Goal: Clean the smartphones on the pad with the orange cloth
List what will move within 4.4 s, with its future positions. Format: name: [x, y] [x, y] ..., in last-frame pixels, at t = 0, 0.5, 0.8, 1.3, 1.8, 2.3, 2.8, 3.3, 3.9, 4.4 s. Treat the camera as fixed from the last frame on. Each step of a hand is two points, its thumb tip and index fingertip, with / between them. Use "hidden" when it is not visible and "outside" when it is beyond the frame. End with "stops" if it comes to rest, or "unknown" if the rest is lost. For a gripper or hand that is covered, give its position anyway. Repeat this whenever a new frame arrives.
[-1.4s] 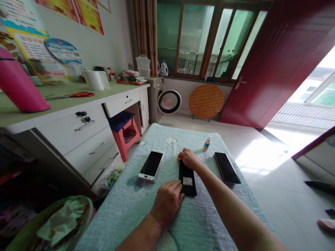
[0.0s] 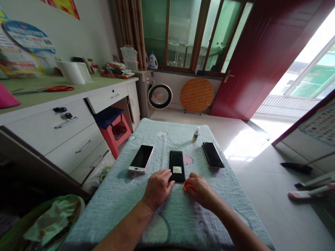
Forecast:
orange cloth: [187, 186] [179, 182] [180, 181] [183, 180] [176, 172] [174, 154] hidden hidden [173, 148] [184, 155]
left hand: [171, 180]/[174, 175] [164, 178]/[174, 171] [165, 176]/[171, 162] [172, 183]/[174, 172] [175, 181]/[176, 175] [171, 181]/[175, 177] [172, 178]/[169, 181] [172, 180]/[177, 172] stops
right hand: [189, 186]/[185, 191] [180, 181]/[178, 184] [169, 180]/[168, 179] [184, 178]/[183, 181] [177, 175]/[176, 179] [174, 155]/[172, 156] [169, 178]/[168, 183] [167, 156]/[168, 158] [174, 148]/[173, 151] [185, 155]/[184, 157]

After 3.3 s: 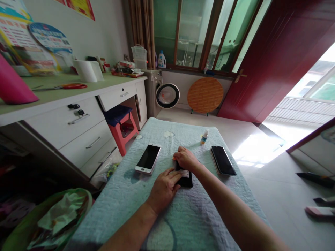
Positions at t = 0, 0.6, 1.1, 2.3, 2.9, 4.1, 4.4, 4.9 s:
orange cloth: hidden [180, 150] [192, 158] hidden [181, 160] hidden hidden [191, 162]
left hand: [179, 184]/[185, 176] [181, 184]/[185, 178] [180, 184]/[185, 178] [169, 180]/[176, 166] [179, 185]/[182, 185] [177, 184]/[181, 185] stops
right hand: [174, 157]/[175, 160] [181, 150]/[180, 152] [193, 158]/[191, 160] [173, 184]/[171, 184] [181, 159]/[182, 162] [183, 151]/[182, 153] [180, 151]/[178, 153] [192, 162]/[191, 165]

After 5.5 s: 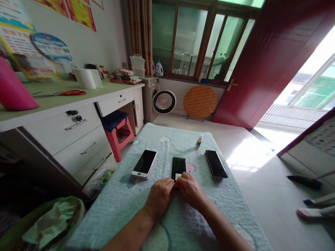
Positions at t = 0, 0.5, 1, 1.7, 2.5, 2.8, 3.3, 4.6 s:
black smartphone with sticker on back: [178, 172] [180, 173] [179, 172] [181, 173] [180, 173] [180, 172] [180, 162] [182, 166]
orange cloth: [183, 164] [181, 162] [187, 186] [193, 171] [190, 174] [195, 172] [197, 174] [202, 178]
left hand: [175, 186]/[176, 190] [173, 188]/[177, 188] [174, 189]/[177, 186] [190, 191]/[177, 167] [186, 186]/[176, 168] [183, 187]/[177, 168] [177, 170]/[171, 164] [181, 181]/[181, 172]
right hand: [179, 183]/[177, 188] [183, 162]/[181, 164] [185, 187]/[184, 189] [192, 170]/[192, 172] [189, 174]/[187, 176] [196, 172]/[193, 172] [196, 171]/[194, 167] [187, 176]/[187, 165]

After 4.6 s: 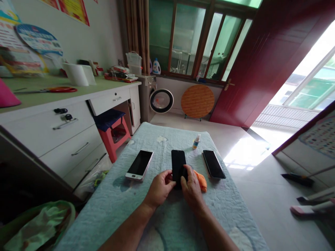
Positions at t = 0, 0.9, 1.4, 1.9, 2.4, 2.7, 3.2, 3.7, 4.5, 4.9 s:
black smartphone with sticker on back: [179, 167] [175, 172] [184, 174] [213, 160] [213, 161] stops
orange cloth: [200, 181] [200, 181] [200, 181] [200, 181] [200, 181] [200, 181] [200, 181] [200, 181] [192, 175] [184, 174]
left hand: [177, 183]/[178, 173] [164, 173]/[169, 167] [167, 172]/[169, 165] [168, 172]/[169, 166] [169, 173]/[171, 168] [170, 174]/[171, 169] [170, 174]/[172, 169] [170, 174]/[172, 170] [171, 176]/[175, 173] [149, 169]/[143, 156]
right hand: [184, 177]/[184, 166] [172, 183]/[179, 168] [186, 186]/[189, 166] [211, 165]/[219, 157] [211, 166]/[219, 157] [210, 167]/[220, 158] [210, 169]/[222, 160] [210, 169]/[222, 160] [193, 177]/[192, 177] [188, 178]/[184, 178]

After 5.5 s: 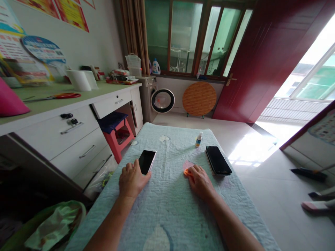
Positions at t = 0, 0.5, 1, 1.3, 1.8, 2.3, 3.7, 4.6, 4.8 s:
orange cloth: [187, 172] [187, 172] [188, 173] [188, 173] [188, 171] [182, 177] [182, 174] [180, 158] [173, 158]
white smartphone with oval home button: [144, 163] [145, 163] [168, 171] [175, 172] [179, 174] stops
left hand: [148, 171]/[137, 163] [149, 167]/[137, 158] [170, 176]/[162, 159] [180, 182]/[171, 167] [179, 190]/[175, 169] [180, 191]/[174, 172] [177, 190]/[174, 173] stops
right hand: [191, 176]/[188, 176] [191, 176]/[188, 176] [191, 175]/[188, 176] [191, 175]/[188, 176] [192, 173]/[186, 172] [186, 179]/[181, 179] [185, 175]/[182, 178] [181, 157]/[180, 159] [174, 156]/[174, 159]

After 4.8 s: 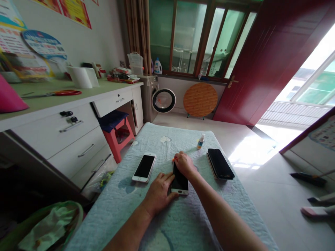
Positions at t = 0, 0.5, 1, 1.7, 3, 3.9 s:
orange cloth: [175, 160] [188, 162] [174, 160] hidden [188, 187] [176, 191]
left hand: [180, 194]/[178, 177] [179, 194]/[178, 176] [181, 194]/[178, 176] [177, 191]/[174, 170] [181, 194]/[176, 176] [177, 191]/[176, 176]
right hand: [176, 159]/[175, 161] [189, 161]/[188, 164] [175, 159]/[174, 161] [174, 192]/[174, 196] [187, 189]/[185, 190] [176, 191]/[176, 195]

